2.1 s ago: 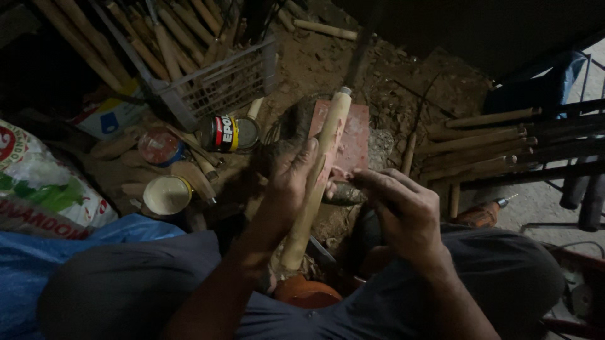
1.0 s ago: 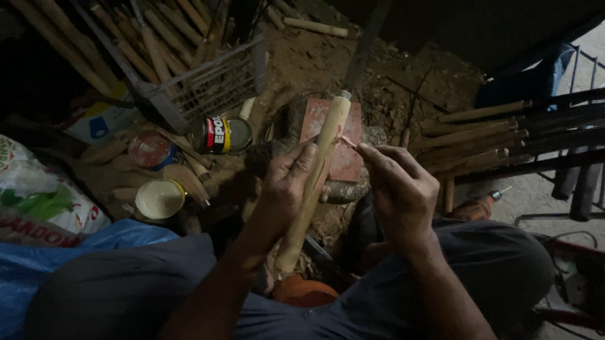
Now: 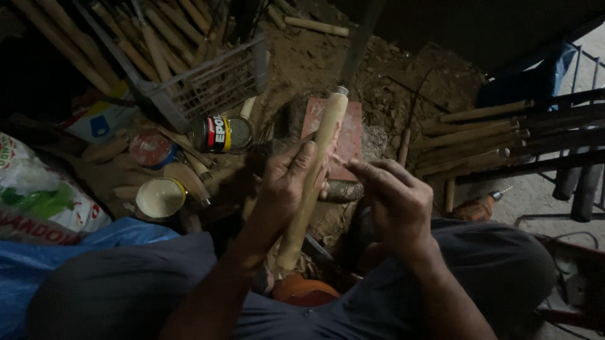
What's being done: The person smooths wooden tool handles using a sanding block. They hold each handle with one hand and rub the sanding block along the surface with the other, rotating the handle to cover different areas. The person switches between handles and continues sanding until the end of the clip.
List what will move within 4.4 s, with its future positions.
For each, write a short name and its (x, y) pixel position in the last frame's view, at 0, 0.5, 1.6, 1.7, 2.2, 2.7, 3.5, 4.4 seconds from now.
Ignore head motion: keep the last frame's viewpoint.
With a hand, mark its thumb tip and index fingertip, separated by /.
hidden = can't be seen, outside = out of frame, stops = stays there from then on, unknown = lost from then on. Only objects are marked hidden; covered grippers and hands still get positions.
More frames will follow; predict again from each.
small metal putty spatula: (347, 163) (357, 146) (356, 146) (357, 143) (361, 138) (347, 158) (359, 140) (338, 168)
left hand: (310, 144)/(333, 135) (315, 149)/(335, 136) (313, 147)/(338, 138) (311, 151)/(335, 141) (316, 153)/(336, 142) (314, 149)/(334, 136) (314, 150)/(343, 159) (309, 148)/(333, 142)
right hand: (359, 175)/(351, 161) (369, 161)/(366, 146) (371, 156)/(364, 140) (374, 154)/(369, 138) (374, 154)/(370, 137) (359, 169)/(352, 152) (375, 150)/(371, 136) (355, 172)/(348, 162)

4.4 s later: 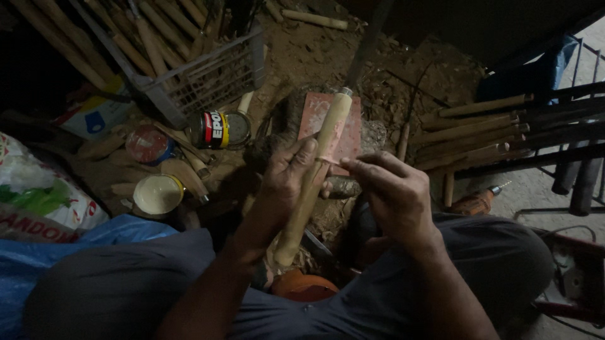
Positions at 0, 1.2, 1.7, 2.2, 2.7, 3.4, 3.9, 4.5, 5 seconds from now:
sickle with pale wooden handle: (325, 144) (287, 138) (292, 154) (292, 157) (304, 137) (321, 136) stops
small metal putty spatula: (337, 163) (345, 151) (340, 150) (334, 155) (326, 156) (330, 159) (337, 158) (343, 150) (338, 149)
left hand: (308, 143)/(332, 137) (279, 136)/(292, 148) (287, 150)/(297, 160) (288, 150)/(297, 162) (292, 131)/(309, 147) (305, 130)/(332, 150) (304, 134)/(332, 150) (307, 132)/(334, 144) (308, 135)/(335, 139)
right hand: (355, 167)/(347, 157) (356, 160)/(350, 150) (346, 158)/(343, 150) (341, 165)/(336, 156) (341, 172)/(339, 156) (340, 173)/(337, 156) (349, 171)/(344, 159) (357, 163)/(355, 150) (351, 164)/(344, 153)

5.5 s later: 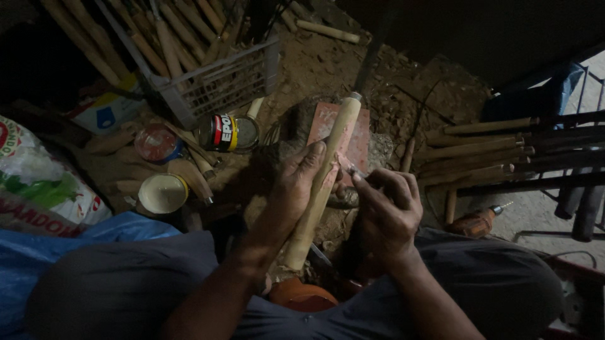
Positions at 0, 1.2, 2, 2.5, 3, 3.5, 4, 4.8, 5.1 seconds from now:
sickle with pale wooden handle: (335, 147) (333, 141) (330, 142) (335, 146) (341, 153) (345, 156) (342, 155) (328, 145) (307, 141)
small metal putty spatula: (349, 168) (347, 179) (339, 190) (347, 180) (358, 171) (368, 158) (365, 163) (337, 186) (370, 145)
left hand: (317, 147)/(343, 142) (324, 148)/(342, 130) (311, 143)/(338, 146) (318, 144)/(347, 148) (326, 149)/(352, 143) (330, 154)/(355, 153) (325, 149)/(354, 161) (310, 141)/(338, 147) (296, 141)/(311, 151)
right hand: (363, 187)/(355, 175) (361, 194)/(355, 184) (361, 205)/(353, 189) (365, 194)/(362, 179) (373, 183)/(372, 170) (385, 172)/(385, 161) (381, 178)/(380, 166) (354, 198)/(352, 184) (372, 158)/(374, 146)

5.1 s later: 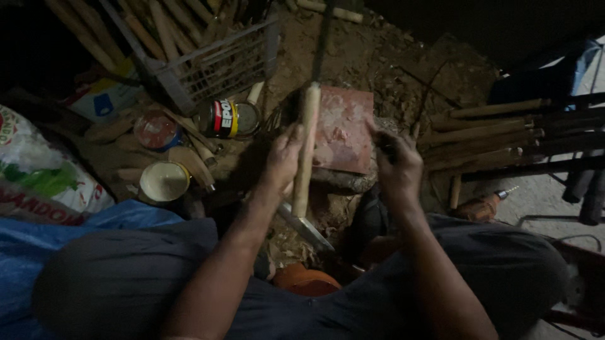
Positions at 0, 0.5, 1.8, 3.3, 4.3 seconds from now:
sickle with pale wooden handle: (309, 126) (302, 144) (301, 139) (320, 115) (328, 117)
small metal putty spatula: (373, 129) (355, 140) (342, 144) (328, 183) (340, 165)
left hand: (298, 127)/(313, 136) (297, 142)/(305, 147) (295, 133)/(304, 143) (303, 109)/(332, 114) (312, 114)/(331, 99)
right hand: (376, 143)/(377, 130) (371, 148)/(361, 140) (350, 152)/(350, 147) (349, 202)/(337, 185) (358, 188)/(356, 167)

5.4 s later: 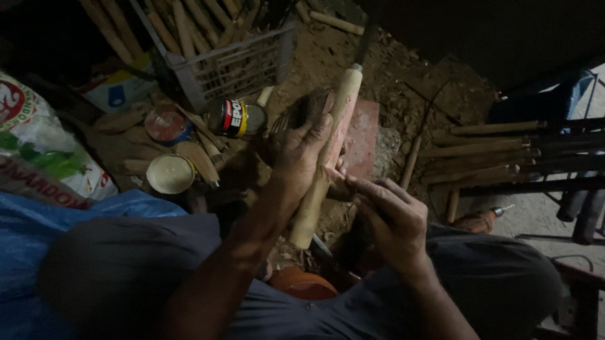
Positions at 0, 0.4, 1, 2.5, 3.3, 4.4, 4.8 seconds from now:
small metal putty spatula: (340, 177) (349, 166) (336, 194) (339, 188) (355, 165) (352, 169) (338, 183)
left hand: (324, 118)/(347, 120) (325, 121)/(345, 138) (322, 116)/(340, 114) (325, 123)/(343, 115) (331, 129)/(349, 123) (329, 124)/(344, 119) (328, 126)/(344, 119)
right hand: (357, 196)/(355, 176) (362, 182)/(361, 166) (356, 201)/(349, 185) (359, 200)/(348, 186) (370, 177)/(369, 160) (368, 185)/(360, 169) (358, 196)/(348, 181)

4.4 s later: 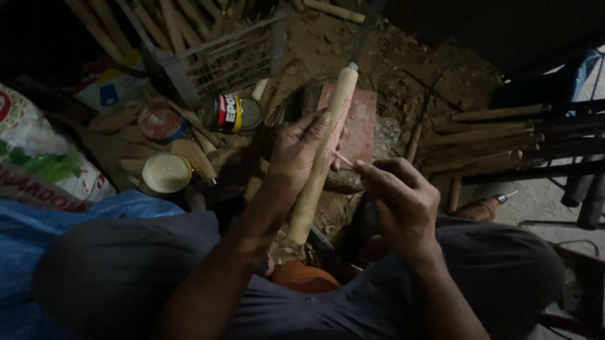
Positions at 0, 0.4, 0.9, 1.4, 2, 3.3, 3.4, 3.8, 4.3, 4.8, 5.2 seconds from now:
sickle with pale wooden handle: (335, 121) (332, 119) (323, 114) (324, 114) (316, 112) (302, 143) (302, 143) (306, 138) (328, 113) (325, 111) (323, 107)
small metal putty spatula: (349, 162) (335, 177) (325, 191) (332, 175) (325, 187) (349, 142) (346, 145) (345, 148) (337, 171) (329, 183) (332, 195)
left hand: (324, 116)/(340, 111) (322, 118)/(340, 111) (310, 109)/(330, 115) (311, 108)/(334, 116) (302, 102)/(325, 108) (298, 138)/(307, 146) (298, 138)/(307, 145) (301, 131)/(311, 145) (314, 101)/(340, 110) (309, 103)/(336, 108) (305, 99)/(331, 106)
right hand: (366, 178)/(357, 162) (356, 190)/(345, 174) (346, 205)/(338, 188) (347, 191)/(345, 174) (345, 205)/(332, 194) (354, 155)/(353, 144) (353, 155)/(353, 146) (354, 155)/(351, 146) (349, 192)/(350, 173) (342, 199)/(338, 186) (350, 212)/(344, 194)

